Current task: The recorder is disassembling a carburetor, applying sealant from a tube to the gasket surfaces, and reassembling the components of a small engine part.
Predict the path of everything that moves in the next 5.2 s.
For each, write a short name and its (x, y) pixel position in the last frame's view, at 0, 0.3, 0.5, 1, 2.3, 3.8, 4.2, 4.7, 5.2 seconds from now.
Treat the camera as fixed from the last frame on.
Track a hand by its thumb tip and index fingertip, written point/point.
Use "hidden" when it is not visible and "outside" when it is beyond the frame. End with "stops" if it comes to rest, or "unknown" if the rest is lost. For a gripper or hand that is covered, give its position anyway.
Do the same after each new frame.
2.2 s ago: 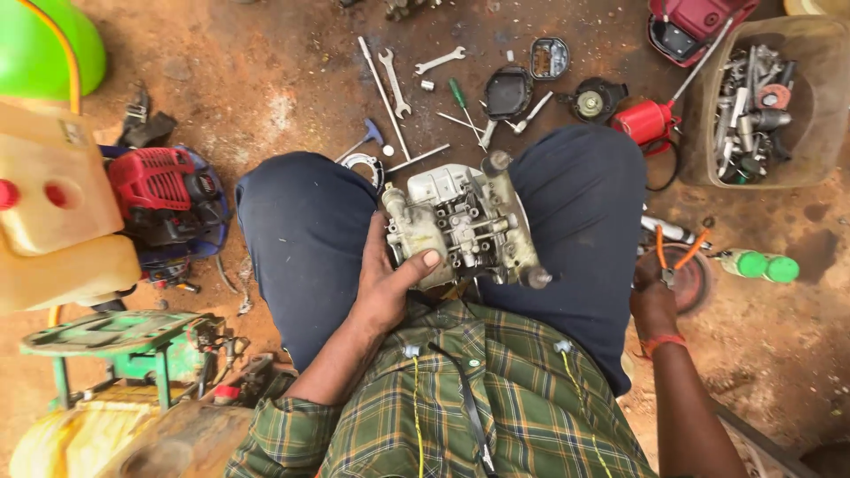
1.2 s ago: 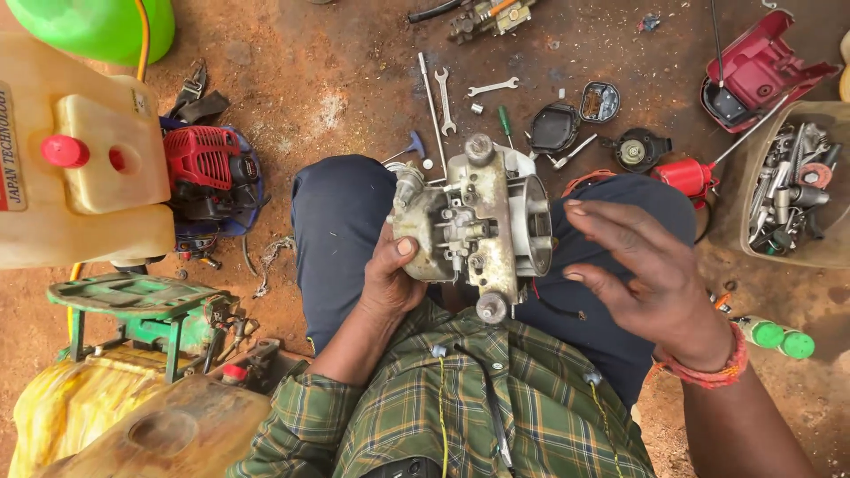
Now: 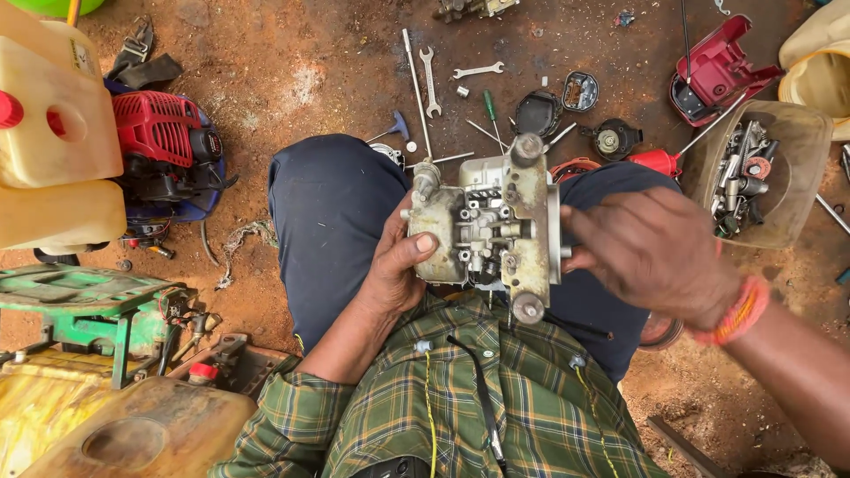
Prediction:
small metal engine block: (489, 228) (491, 219) (492, 230) (473, 225) (476, 240) (515, 216) (501, 224) (495, 209) (458, 142)
left hand: (430, 244)/(446, 184) (431, 239)/(445, 176) (433, 245)/(450, 185) (413, 246)/(428, 187) (410, 248)/(426, 197) (442, 235)/(457, 186) (446, 236)/(464, 184) (444, 233)/(452, 180) (400, 219)/(349, 126)
right hand: (576, 247)/(566, 217) (593, 234)/(596, 215) (583, 244)/(578, 217) (572, 249)/(555, 239) (545, 248)/(554, 252) (595, 243)/(600, 238) (610, 233)/(585, 219) (630, 216)/(614, 244) (659, 248)/(663, 229)

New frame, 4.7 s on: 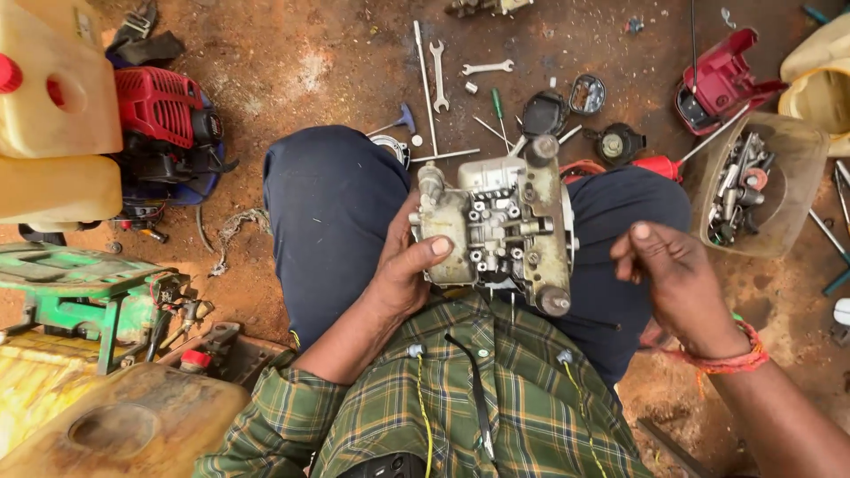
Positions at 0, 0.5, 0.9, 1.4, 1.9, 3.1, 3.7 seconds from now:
small metal engine block: (497, 228) (461, 165) (530, 204) (499, 200) (541, 208) (545, 212) (532, 226)
left hand: (443, 250)/(454, 194) (397, 239)/(351, 138) (450, 257)/(408, 161) (419, 256)/(366, 187) (491, 259)/(434, 200) (498, 268)/(443, 212) (411, 258)/(366, 184)
right hand: (633, 239)/(616, 266) (660, 271)/(665, 251) (733, 304)/(678, 293) (643, 250)/(668, 237) (616, 267)/(634, 260) (560, 242)/(551, 234) (556, 234)/(559, 228)

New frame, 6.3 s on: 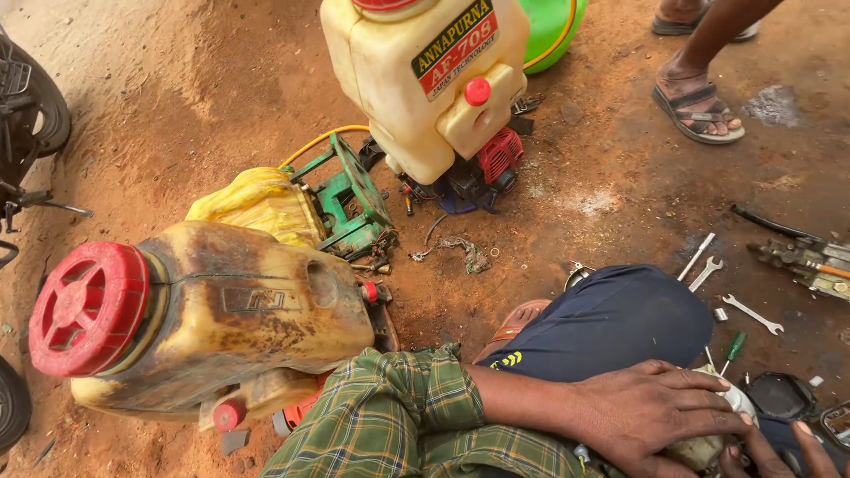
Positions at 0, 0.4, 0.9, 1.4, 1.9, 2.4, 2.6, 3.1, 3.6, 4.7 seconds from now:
small metal engine block: (711, 422) outside (757, 460) (751, 447) (751, 447) (751, 447) (751, 447) (751, 447) (764, 477) (729, 456)
left hand: outside/(755, 434) outside/(790, 476) (759, 462)/(778, 458) (599, 334)/(593, 290) (626, 348)/(614, 301) (622, 344)/(609, 291) (623, 345)/(612, 290) (621, 343)/(609, 288) outside/(752, 477) outside
right hand: (744, 460)/(758, 439) outside outside outside outside outside outside outside outside outside

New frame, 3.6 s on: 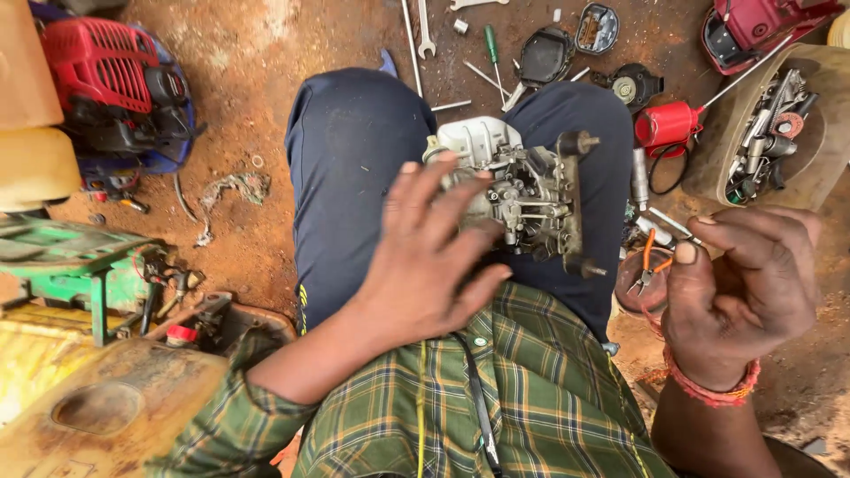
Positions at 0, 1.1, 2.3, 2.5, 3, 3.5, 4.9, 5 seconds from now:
small metal engine block: (511, 197) (493, 196) (500, 184) (502, 184) (479, 181) (469, 173) (442, 202) (442, 202)
small metal pin: (671, 223) (682, 255) (529, 233) (529, 237) hidden hidden hidden hidden
left hand: (497, 270)/(485, 228) (521, 292)/(511, 288) (508, 298)/(494, 283) (509, 298)/(496, 282) (511, 295)/(507, 274) (520, 269)/(535, 231) (337, 307)/(260, 257) (336, 308)/(257, 259)
right hand: (677, 242)/(696, 230) (688, 272)/(703, 271) (536, 255)/(539, 251) (539, 258)/(538, 252) (551, 272)/(543, 240) (540, 285)/(544, 250) (603, 173)/(605, 152) (603, 174)/(605, 156)

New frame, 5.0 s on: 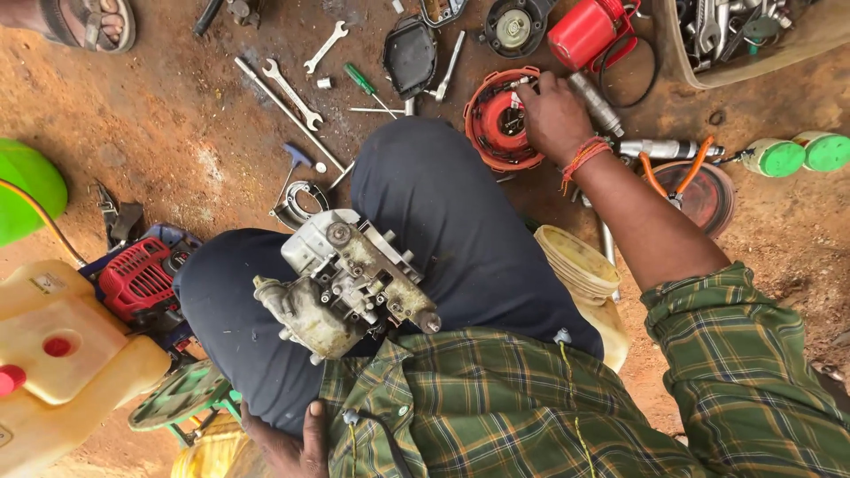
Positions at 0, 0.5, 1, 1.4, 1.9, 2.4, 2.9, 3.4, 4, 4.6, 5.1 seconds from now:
small metal engine block: (345, 284) (345, 284) (345, 284) (345, 284) (362, 269) (375, 276) (385, 267) (393, 293) (370, 284) (292, 311) outside
red-and-white sealant tube with metal ring part: (521, 92) (600, 89) (625, 130) (521, 173) (628, 94) (623, 93) (604, 97) (463, 51) (392, 58) (360, 66) (360, 66)
left hand: (317, 404)/(241, 396) (310, 402)/(236, 399) (311, 394)/(237, 394) (313, 395)/(237, 391) (386, 337)/(275, 260) (340, 312)/(260, 271) (323, 322)/(252, 274) (347, 347)/(312, 308) (317, 358)/(298, 314) (227, 410)/(233, 371) outside
right hand: (534, 109)/(525, 89) (599, 100)/(601, 79) (625, 134)/(619, 121) (531, 166)/(523, 144) (627, 101)/(619, 89) (622, 90)/(621, 84) (605, 95)/(601, 85) (465, 48)/(462, 38) (423, 70)/(425, 23) (511, 194)/(494, 181) (556, 210)/(562, 218)

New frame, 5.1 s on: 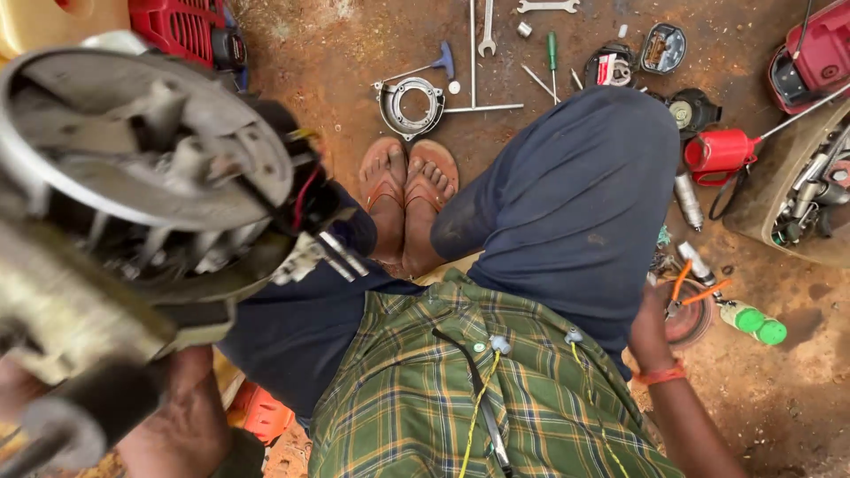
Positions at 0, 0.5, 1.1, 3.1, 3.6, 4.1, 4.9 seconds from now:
small metal engine block: (139, 212) (148, 160) (236, 189) hidden hidden (329, 260) (419, 201)
left hand: (115, 276)/(144, 203) (134, 223)/(115, 171) (329, 262)/(331, 238) unknown
right hand: (639, 278)/(622, 287) (598, 276)/(600, 274) (574, 264)/(584, 251) (628, 157)/(631, 148) (646, 127)/(648, 117) (593, 134)/(592, 126) (384, 310)/(387, 308)

